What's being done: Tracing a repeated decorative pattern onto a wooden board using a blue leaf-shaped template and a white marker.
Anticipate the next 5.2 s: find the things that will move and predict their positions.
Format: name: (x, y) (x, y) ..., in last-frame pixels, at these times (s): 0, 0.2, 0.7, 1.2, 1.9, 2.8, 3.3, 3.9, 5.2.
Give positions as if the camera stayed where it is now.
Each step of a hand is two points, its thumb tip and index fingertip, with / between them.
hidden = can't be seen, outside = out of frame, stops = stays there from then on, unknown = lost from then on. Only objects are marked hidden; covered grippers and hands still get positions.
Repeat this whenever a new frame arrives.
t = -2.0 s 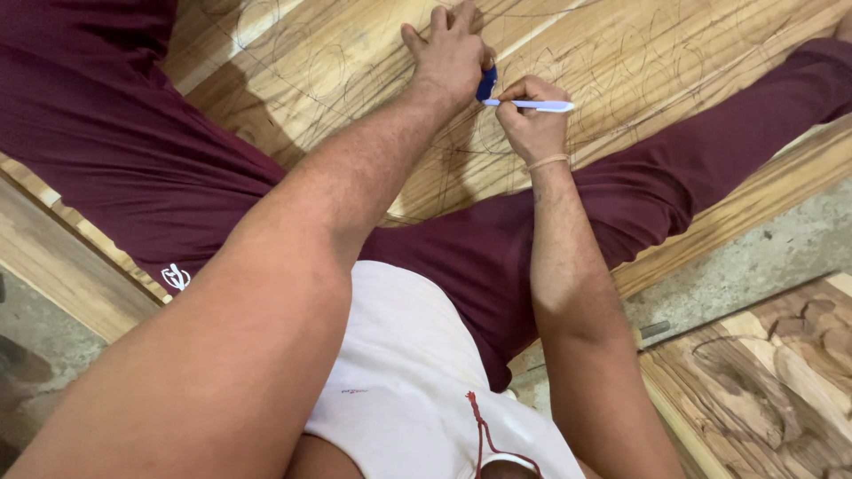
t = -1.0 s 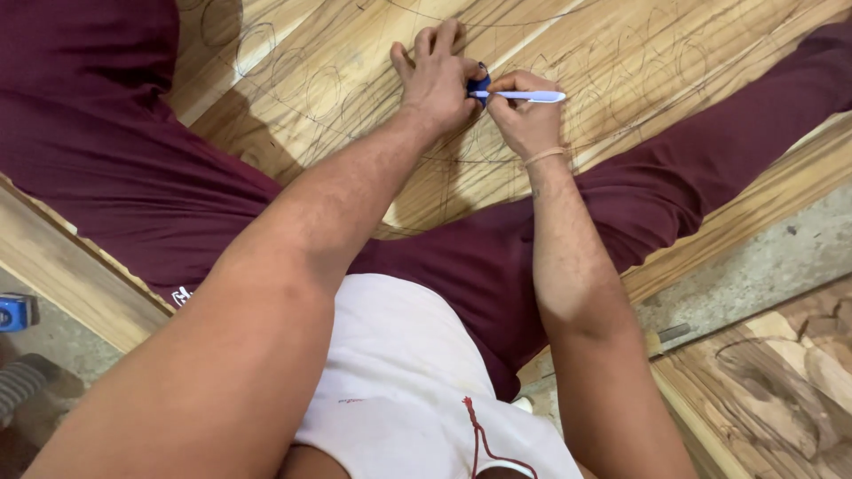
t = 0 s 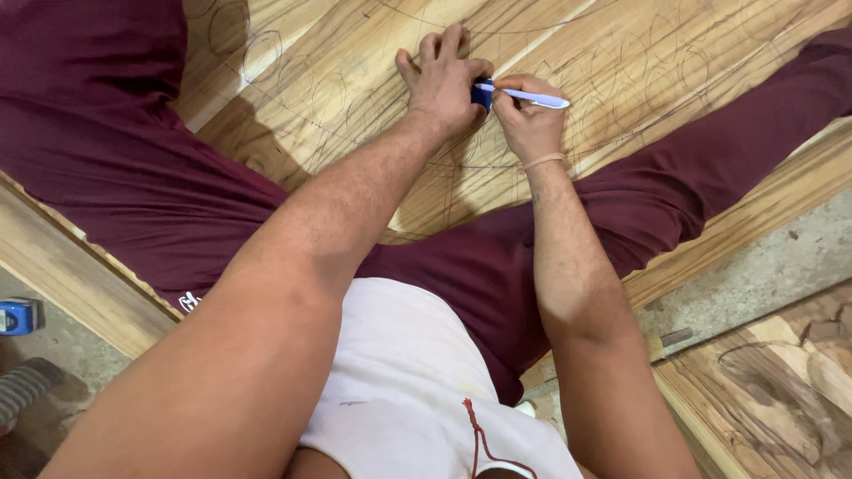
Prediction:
blue leaf-shaped template: (482, 94) (483, 93) (484, 89) (487, 91) (445, 89) (456, 87) stops
white marker pen: (523, 94) (527, 92) (524, 91) (552, 82) (562, 77) (557, 74) (558, 74) (559, 76) (521, 91)
left hand: (478, 115)/(487, 81) (477, 118)/(480, 81) (483, 117)/(484, 101) (481, 120)/(487, 95) (444, 102)/(448, 85) (459, 99)/(459, 85) (459, 101)/(458, 85) (444, 95)/(458, 85) (453, 110)/(456, 85)
right hand: (499, 92)/(496, 85) (502, 87)/(501, 79) (500, 85)/(500, 79) (525, 73)/(524, 65) (536, 67)/(538, 61) (531, 63)/(533, 58) (532, 65)/(533, 60) (532, 67)/(533, 62) (502, 86)/(498, 76)

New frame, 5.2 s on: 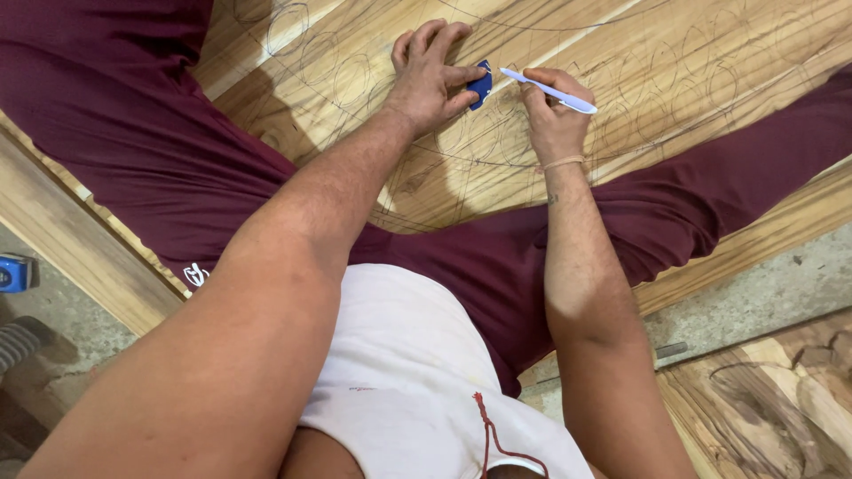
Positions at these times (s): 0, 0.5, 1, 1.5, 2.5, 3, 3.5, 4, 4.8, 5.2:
white marker pen: (549, 90) (544, 91) (522, 95) (520, 95) (524, 111) (520, 111) (520, 111) (513, 100) stops
left hand: (476, 103)/(481, 78) (473, 104)/(480, 78) (473, 97)/(479, 72) (474, 101)/(481, 73) (474, 102)/(479, 79) (473, 101)/(476, 82) (472, 101)/(473, 82) (470, 84)/(478, 73) (468, 99)/(474, 76) (470, 104)/(477, 76)
right hand: (530, 84)/(527, 73) (525, 83)/(524, 75) (508, 86)/(509, 73) (509, 88)/(510, 77) (505, 103)/(504, 102) (499, 107)/(497, 109) (498, 110)/(494, 109) (492, 97)/(487, 93) (494, 95)/(489, 91) (493, 87)/(492, 80)

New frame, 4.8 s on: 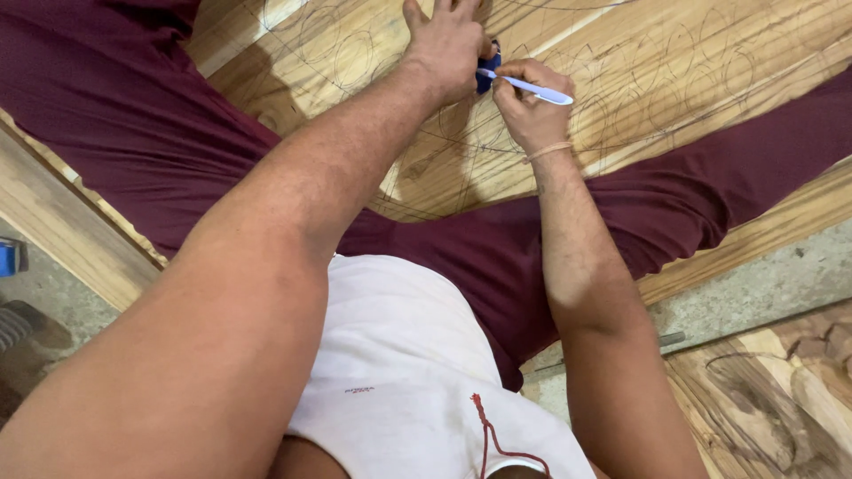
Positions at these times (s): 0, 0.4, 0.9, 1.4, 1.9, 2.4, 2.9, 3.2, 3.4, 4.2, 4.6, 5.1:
blue leaf-shaped template: (489, 67) (490, 67) (487, 67) (489, 65) (492, 66) (463, 56) (457, 56) stops
white marker pen: (526, 85) (526, 84) (531, 78) (533, 73) (534, 75) (596, 134) (550, 149) (542, 146) (541, 145) stops
left hand: (477, 85)/(483, 61) (478, 91)/(487, 62) (481, 91)/(494, 48) (478, 91)/(489, 44) (481, 96)/(483, 77) (454, 76)/(463, 55) (452, 71)/(463, 51) (453, 71)/(463, 53) (453, 73)/(464, 51) (453, 77)/(462, 53) (452, 74)/(461, 52) (433, 53)/(462, 51)
right hand: (504, 82)/(499, 78) (504, 74)/(503, 66) (512, 66)/(510, 58) (511, 59)/(512, 52) (513, 62)/(515, 57) (574, 113)/(576, 108) (525, 132)/(528, 127) (516, 131)/(519, 127) (513, 129)/(515, 126) stops

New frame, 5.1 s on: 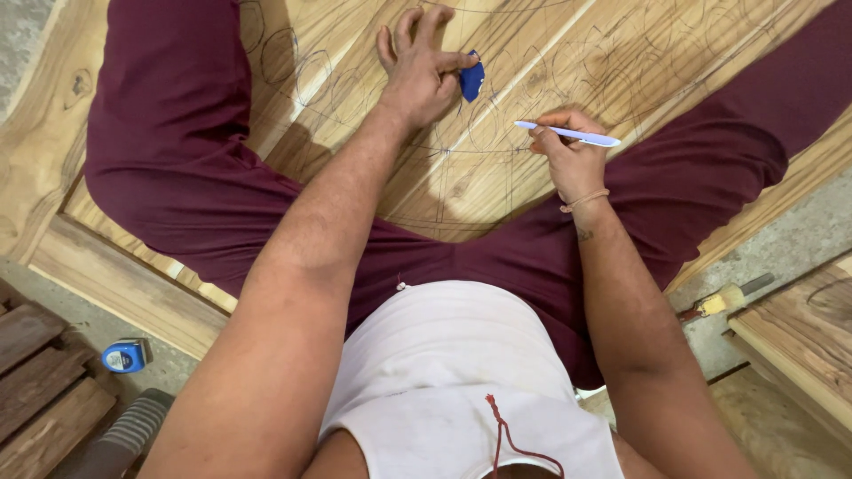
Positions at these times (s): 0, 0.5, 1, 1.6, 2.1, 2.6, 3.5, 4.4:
white marker pen: (567, 133) (561, 124) (517, 77) (507, 81) (510, 104) (507, 93) (511, 82) (511, 80)
left hand: (448, 79)/(474, 68) (474, 97)/(475, 70) (470, 98)/(471, 69) (469, 98)/(472, 66) (467, 96)/(471, 67) (467, 96)/(469, 67) (465, 98)/(469, 66) (452, 92)/(470, 65)
right hand: (537, 125)/(537, 122) (534, 117)/(535, 114) (495, 65)/(495, 59) (488, 69)/(489, 62) (490, 94)/(491, 92) (484, 96)/(483, 96) (482, 83)/(483, 81) (486, 86)/(485, 87)

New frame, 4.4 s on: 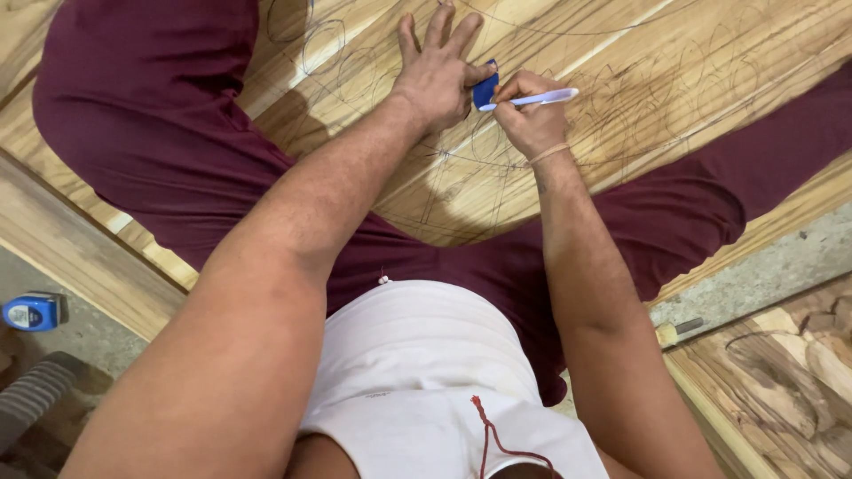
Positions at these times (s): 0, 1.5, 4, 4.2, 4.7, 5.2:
blue leaf-shaped template: (485, 85) (484, 83) (493, 94) (494, 93) (493, 91) (496, 101)
white marker pen: (528, 100) (529, 91) hidden outside outside (550, 165)
left hand: (468, 98)/(491, 75) (478, 109)/(490, 67) (486, 118)/(486, 102) (487, 117)/(486, 101) (484, 120)/(484, 103) (485, 125)/(492, 99)
right hand: (503, 100)/(502, 101) (505, 80)/(507, 81) unknown

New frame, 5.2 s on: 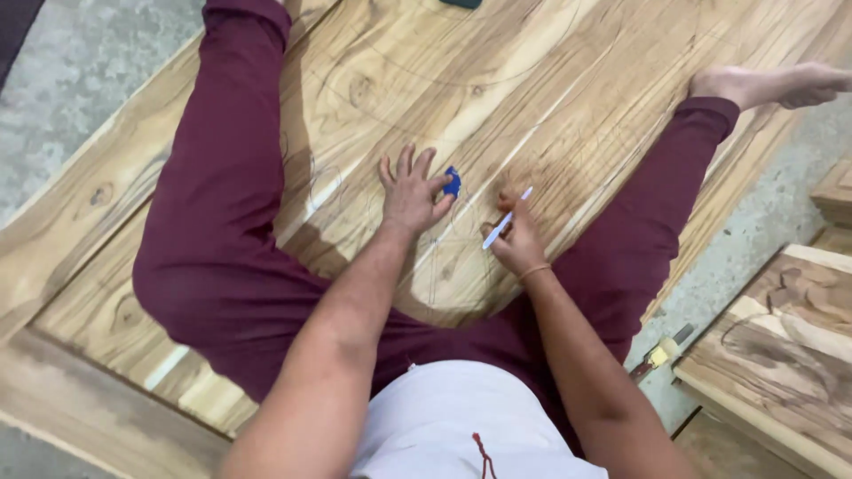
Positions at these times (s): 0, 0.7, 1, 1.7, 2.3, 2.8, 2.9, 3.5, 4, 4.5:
blue leaf-shaped template: (451, 182) (400, 189) (405, 179) (429, 175) (430, 180) stops
white marker pen: (507, 218) (482, 219) (483, 213) (484, 214) (483, 213) (484, 214) (485, 213) (484, 214) (485, 214) (466, 183)
left hand: (448, 202)/(447, 182) (399, 185)/(405, 171) (405, 183)/(409, 164) (429, 183)/(428, 167) (429, 187)/(431, 174) (426, 186)/(431, 175) (427, 186)/(431, 175) (427, 190)/(432, 179) (429, 198)/(431, 176) (429, 199)/(431, 176)
right hand: (485, 224)/(503, 192) (461, 226)/(476, 203) (462, 225)/(476, 201) (462, 226)/(475, 201) (461, 225)/(475, 200) (462, 225)/(476, 200) (462, 225)/(476, 200) (462, 225)/(475, 200) (463, 225)/(476, 200) (453, 178)/(452, 166)

